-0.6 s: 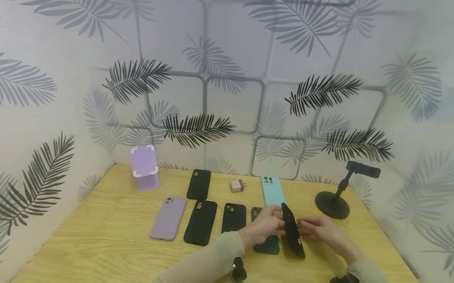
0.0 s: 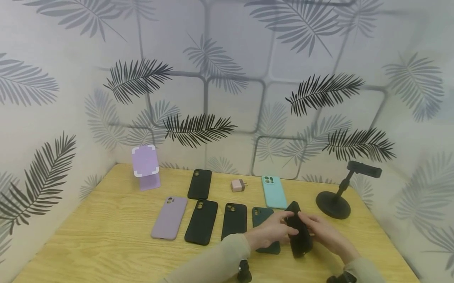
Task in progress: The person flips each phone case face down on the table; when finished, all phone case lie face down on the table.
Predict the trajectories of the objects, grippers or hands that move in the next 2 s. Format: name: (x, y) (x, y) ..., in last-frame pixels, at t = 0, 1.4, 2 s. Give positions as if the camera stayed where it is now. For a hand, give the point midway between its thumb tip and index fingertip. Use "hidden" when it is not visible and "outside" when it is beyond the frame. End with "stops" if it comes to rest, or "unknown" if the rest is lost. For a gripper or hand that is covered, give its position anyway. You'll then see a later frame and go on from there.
left hand: (292, 216) (287, 217) (284, 210)
right hand: (292, 209) (301, 219) (299, 214)

